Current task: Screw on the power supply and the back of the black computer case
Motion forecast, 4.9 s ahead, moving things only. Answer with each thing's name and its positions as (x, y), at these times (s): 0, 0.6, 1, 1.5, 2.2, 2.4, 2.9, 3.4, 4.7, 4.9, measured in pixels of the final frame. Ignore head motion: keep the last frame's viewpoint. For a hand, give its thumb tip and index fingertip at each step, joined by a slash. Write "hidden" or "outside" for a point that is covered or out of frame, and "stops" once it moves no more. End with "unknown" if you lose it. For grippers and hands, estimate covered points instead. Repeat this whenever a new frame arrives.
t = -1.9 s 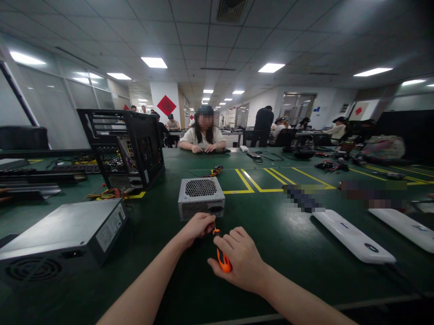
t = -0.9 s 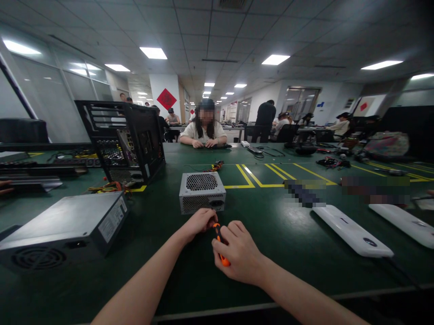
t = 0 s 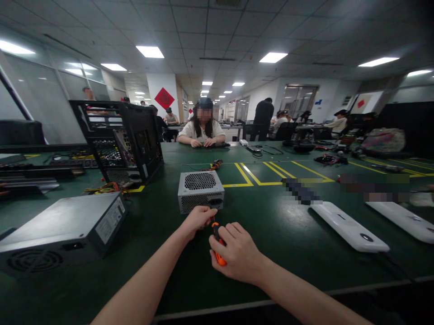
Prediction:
left hand: (219, 208)/(212, 219) (219, 209)/(215, 218) (217, 210)/(217, 215) (218, 208)/(213, 216) (217, 209)/(213, 216) (217, 208)/(213, 216) (215, 210)/(216, 213) (217, 208)/(214, 215) (210, 216)/(216, 208) (210, 215)/(217, 207)
right hand: (214, 251)/(211, 241) (215, 250)/(212, 240) (216, 248)/(214, 245) (216, 246)/(212, 245) (218, 247)/(210, 240) (217, 244)/(213, 241) stops

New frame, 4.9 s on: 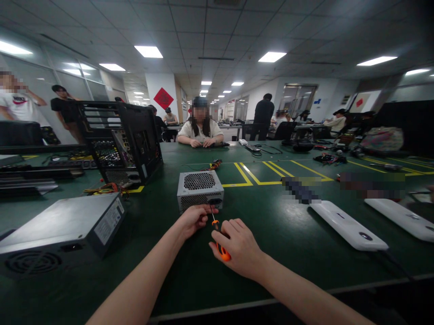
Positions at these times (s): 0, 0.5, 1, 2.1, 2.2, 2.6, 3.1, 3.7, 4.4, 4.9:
left hand: (209, 215)/(216, 207) (209, 213)/(214, 208) (213, 213)/(216, 207) (215, 209)/(214, 213) (216, 209)/(213, 212) (215, 209)/(216, 211) (215, 206)/(214, 213) (216, 207)/(212, 214) (215, 207)/(212, 214) (214, 205)/(215, 211)
right hand: (214, 243)/(215, 238) (218, 245)/(217, 244) (216, 242)/(214, 236) (213, 251)/(211, 240) (213, 254)/(208, 239) (213, 247)/(213, 240) (215, 245)/(212, 239) (217, 244)/(212, 237) (214, 250)/(210, 244) (216, 248)/(209, 240)

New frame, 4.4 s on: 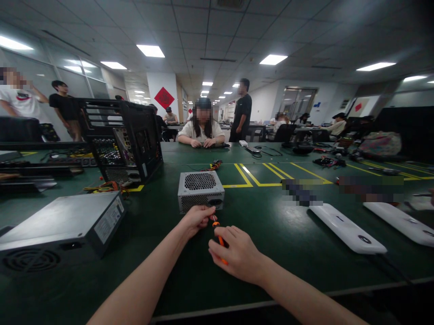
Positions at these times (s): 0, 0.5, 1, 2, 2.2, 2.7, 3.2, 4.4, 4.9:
left hand: (216, 208)/(212, 214) (214, 205)/(216, 211) (213, 214)/(217, 208) (211, 215)/(217, 209) (211, 214)/(216, 209) (209, 210)/(208, 209) (213, 205)/(215, 190) (207, 205)/(215, 192) (207, 204)/(215, 192)
right hand: (215, 250)/(211, 245) (216, 249)/(210, 241) (220, 244)/(211, 236) (221, 247)/(211, 237) (222, 242)/(213, 237) (220, 242)/(213, 237) (218, 244)/(208, 241) (216, 251)/(212, 247) (217, 251)/(210, 238)

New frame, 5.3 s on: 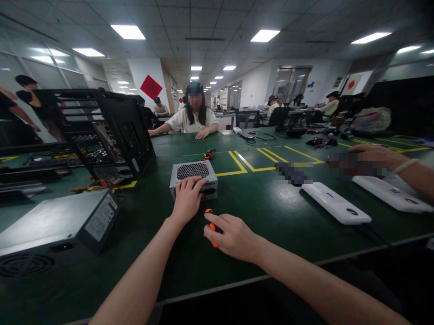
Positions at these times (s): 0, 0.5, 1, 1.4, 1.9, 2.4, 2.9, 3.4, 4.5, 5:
right hand: (211, 237)/(206, 232) (204, 258)/(200, 238) (205, 258)/(196, 239) (202, 259)/(203, 238) (203, 255)/(205, 236) (207, 249)/(202, 234) (218, 229)/(215, 229) (213, 220)/(217, 224) (221, 227)/(213, 224) (217, 224)/(216, 223)

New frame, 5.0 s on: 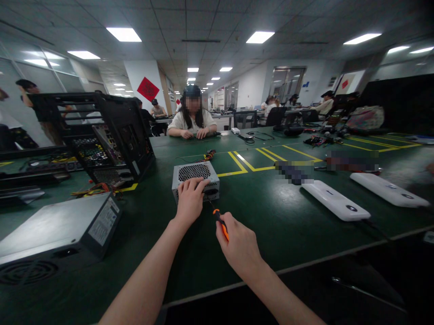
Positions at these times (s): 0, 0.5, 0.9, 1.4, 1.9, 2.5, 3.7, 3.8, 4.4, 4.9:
right hand: (221, 224)/(220, 224) (218, 223)/(220, 217) (221, 225)/(214, 226) (221, 225)/(215, 219) (221, 223)/(219, 219) (220, 226)/(216, 221) (219, 232)/(212, 227) (212, 231)/(211, 223) (210, 229)/(213, 215) (212, 227)/(214, 218)

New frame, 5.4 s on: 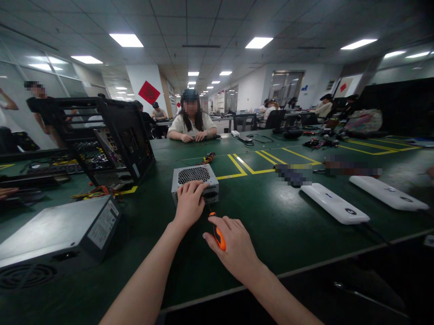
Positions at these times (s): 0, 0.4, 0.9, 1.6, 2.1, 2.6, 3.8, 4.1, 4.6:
orange and black screwdriver: (216, 224) (215, 224) (215, 224) (216, 224) (217, 222) (218, 222) (224, 222) (220, 226) (220, 225)
right hand: (209, 233)/(210, 222) (217, 235)/(209, 224) (218, 233)/(210, 224) (218, 232)/(211, 222) (217, 229)/(212, 224) (220, 228)/(214, 219) (224, 220)/(218, 222) (214, 220)/(215, 222) (214, 220)/(217, 221)

